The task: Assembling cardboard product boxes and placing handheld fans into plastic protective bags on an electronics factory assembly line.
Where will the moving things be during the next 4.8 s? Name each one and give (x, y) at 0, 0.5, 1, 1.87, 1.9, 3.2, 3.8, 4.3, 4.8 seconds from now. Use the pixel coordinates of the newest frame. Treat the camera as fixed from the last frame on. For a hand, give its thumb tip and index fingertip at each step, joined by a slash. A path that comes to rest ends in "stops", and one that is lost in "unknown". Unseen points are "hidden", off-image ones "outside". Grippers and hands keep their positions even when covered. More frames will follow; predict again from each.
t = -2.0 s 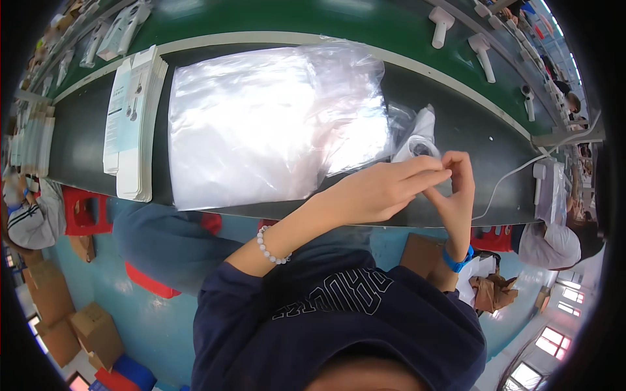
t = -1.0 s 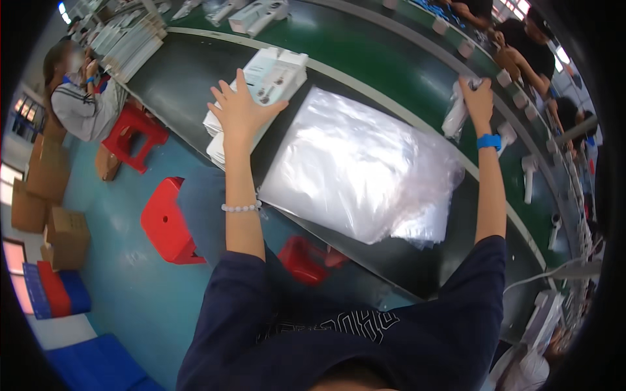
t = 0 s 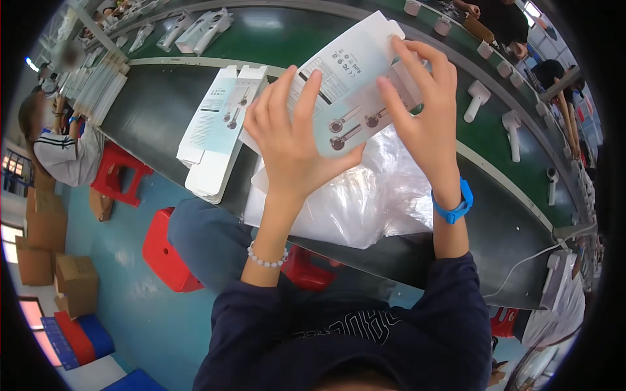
printed cardboard product box: (337, 93) (370, 110) (368, 100) (433, 180) (436, 185) (408, 204) (404, 189) (388, 192) (306, 87)
left hand: (352, 137)/(320, 74) (352, 145)/(330, 88) (354, 142)/(339, 117) (401, 191)/(424, 169) (401, 192)/(423, 170) (379, 196)/(381, 176) (389, 190)/(349, 175) (389, 187)/(347, 190) (421, 249)/(432, 235)
right hand: (386, 83)/(391, 42) (409, 127)/(415, 117) (449, 171)/(441, 38) (410, 197)/(414, 106) (408, 199)/(413, 107) (446, 160)/(395, 82) (416, 192)/(409, 169) (400, 190)/(404, 144) outside

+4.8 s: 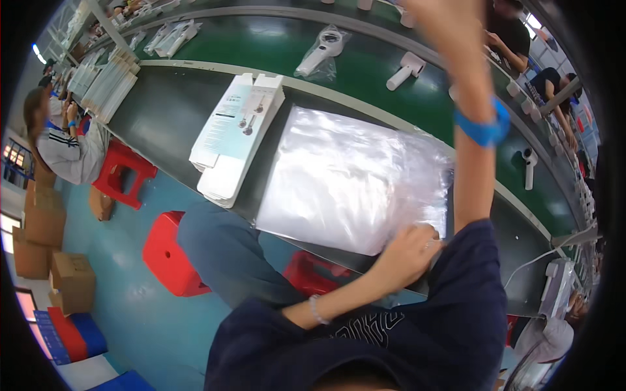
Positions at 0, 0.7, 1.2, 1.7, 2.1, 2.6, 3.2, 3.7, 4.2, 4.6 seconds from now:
white handheld fan: (406, 70) (406, 70) (387, 92) (466, 153) (466, 254) (460, 244) (464, 248) (470, 245) (415, 85) (336, 71)
printed cardboard product box: (313, 114) (230, 46) stops
clear plastic bag: hidden hidden hidden (421, 208) (429, 206) (434, 213) (450, 223) (465, 235) (412, 93) (336, 78)
left hand: (425, 254)/(436, 240) (412, 258)/(415, 228) (402, 240)/(408, 235) (393, 235)/(398, 235) (398, 223)/(416, 209) (417, 228)/(435, 205) (443, 267)/(468, 228) (455, 265)/(482, 229) (418, 252)/(424, 226) (414, 254)/(423, 232)
right hand: outside (376, 50)/(385, 41) (391, 76)/(392, 48) (458, 146)/(469, 125) (472, 263)/(478, 230) (480, 243)/(475, 230) (455, 256)/(475, 228) (449, 241)/(482, 211) (428, 62)/(427, 58) (364, 40)/(369, 38)

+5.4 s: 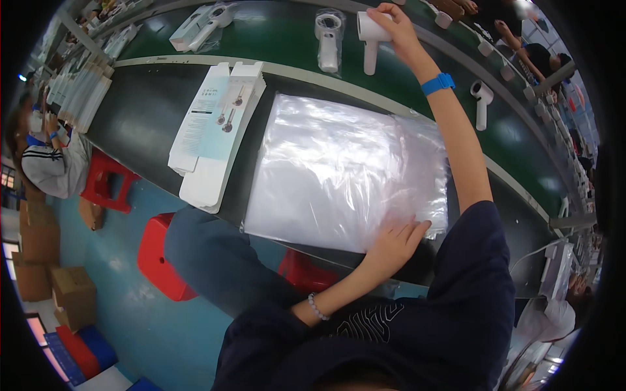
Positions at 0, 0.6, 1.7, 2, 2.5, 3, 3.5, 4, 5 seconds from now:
white handheld fan: (372, 36) (439, 98) (463, 255) (459, 244) (461, 239) (454, 235) (460, 235) (458, 86) (315, 26)
white handheld fan: (481, 103) (481, 103) (481, 103) (481, 103) (481, 103) (481, 103) (481, 103) (481, 103) (412, 57)
clear plastic bag: hidden (415, 189) (421, 196) (444, 199) (463, 209) (467, 218) (464, 222) (453, 97) (314, 30)
left hand: (412, 239)/(423, 224) (404, 225)/(408, 225) (420, 239)/(437, 227) (434, 261)/(453, 236) (440, 264)/(465, 236) (436, 257)/(459, 226) (450, 254)/(466, 212) (422, 252)/(433, 232) (421, 251)/(420, 238)
right hand: (375, 11)/(374, 10) (474, 98)/(445, 79) (484, 274)/(485, 232) (460, 257)/(480, 222) (452, 259)/(477, 223) (446, 241)/(468, 215) (440, 251)/(470, 213) (453, 78)/(471, 66) (409, 44)/(423, 30)

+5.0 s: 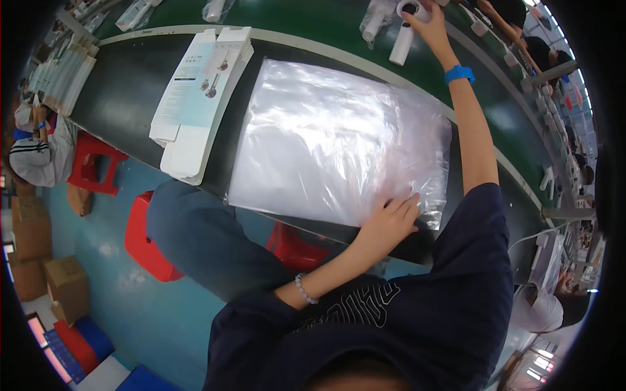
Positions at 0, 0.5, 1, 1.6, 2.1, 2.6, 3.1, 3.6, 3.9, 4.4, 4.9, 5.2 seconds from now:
white handheld fan: (407, 29) (411, 69) (477, 113) (465, 233) (465, 220) (471, 197) (431, 91) (389, 29) (301, 21) stops
clear plastic bag: (416, 161) (416, 161) (419, 173) (441, 180) (462, 192) (464, 190) (424, 89) (387, 34) (298, 26) stops
left hand: (414, 225)/(413, 212) (406, 219)/(408, 209) (400, 215)/(404, 211) (415, 212)/(436, 193) (442, 239)/(471, 210) (469, 243)/(495, 225) outside (302, 389)/outside outside outside outside outside
right hand: (404, 14)/(419, 3) (404, 15)/(405, 6) (499, 118)/(474, 97) (494, 261)/(473, 218) (460, 230)/(483, 208) (471, 225)/(508, 208) (501, 102)/(519, 92) (403, 9)/(410, 10) (274, 8)/outside (224, 55)/(230, 27) (228, 55)/(237, 21) (229, 50)/(239, 11)

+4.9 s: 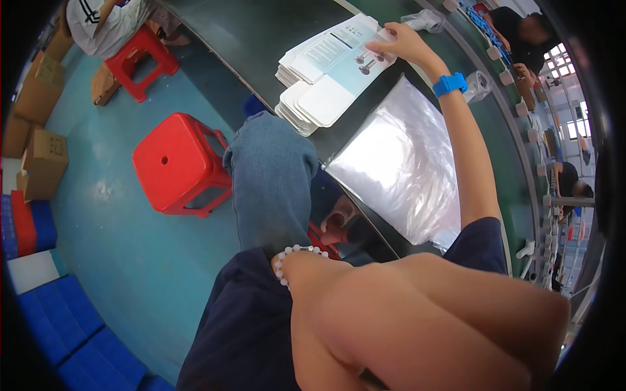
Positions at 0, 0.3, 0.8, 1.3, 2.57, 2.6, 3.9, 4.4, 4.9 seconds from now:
printed cardboard product box: (347, 70) (347, 70) (366, 75) (456, 142) (445, 197) (448, 192) (491, 269) (484, 280) (485, 269)
left hand: outside outside (460, 269)/(437, 246) (444, 203)/(483, 160) (465, 216)/(462, 197) (466, 222)/(463, 200) (480, 260)/(508, 270) (477, 272)/(501, 270) (481, 268)/(514, 260)
right hand: (366, 50)/(382, 28) (368, 46)/(389, 21) (429, 45)/(437, 38) (495, 172)/(504, 162) (438, 245)/(447, 216) (441, 250)/(454, 215) (531, 278)/(532, 239) (514, 283)/(534, 254) (507, 295)/(529, 275)

